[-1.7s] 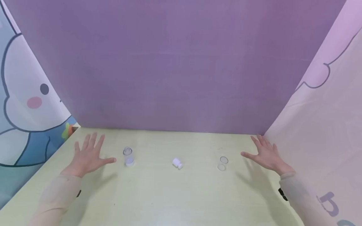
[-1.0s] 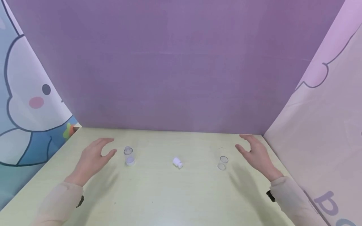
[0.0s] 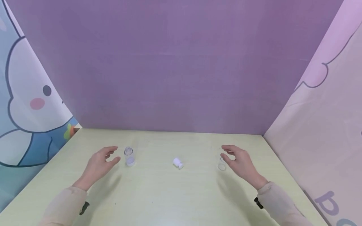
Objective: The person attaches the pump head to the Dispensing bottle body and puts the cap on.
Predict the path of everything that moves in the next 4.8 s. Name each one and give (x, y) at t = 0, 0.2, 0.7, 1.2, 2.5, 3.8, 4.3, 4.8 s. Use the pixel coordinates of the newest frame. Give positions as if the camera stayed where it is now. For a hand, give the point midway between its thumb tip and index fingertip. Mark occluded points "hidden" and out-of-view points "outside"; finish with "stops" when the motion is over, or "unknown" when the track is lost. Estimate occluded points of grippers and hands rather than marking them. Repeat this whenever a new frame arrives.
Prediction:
left hand: (117, 152) (118, 153) (119, 154) (121, 154) (127, 160) (130, 160) stops
right hand: (221, 151) (217, 153) (208, 158) (199, 162) (182, 165) (174, 165) stops

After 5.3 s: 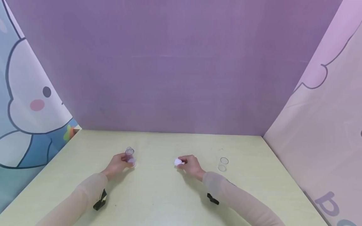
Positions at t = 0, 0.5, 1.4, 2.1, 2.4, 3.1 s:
clear dispensing bottle body: (131, 157) (133, 157) (139, 157) (146, 157) (150, 158) (156, 159)
white pump head: (179, 162) (181, 161) (186, 163) (191, 161) (192, 159) (194, 158)
left hand: (131, 161) (133, 160) (139, 161) (144, 160) (148, 161) (153, 160)
right hand: (177, 163) (178, 163) (184, 164) (188, 162) (190, 160) (191, 159)

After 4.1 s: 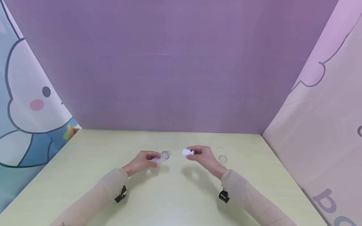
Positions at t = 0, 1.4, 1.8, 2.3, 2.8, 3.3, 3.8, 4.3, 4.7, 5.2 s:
clear dispensing bottle body: (161, 158) (167, 162) stops
white pump head: (188, 153) (181, 156) (180, 156) (180, 157) (179, 157) (179, 155) stops
left hand: (159, 160) (166, 163) stops
right hand: (185, 154) (178, 157) (177, 157) (177, 157) (176, 157) (177, 155) (176, 154) (177, 153) stops

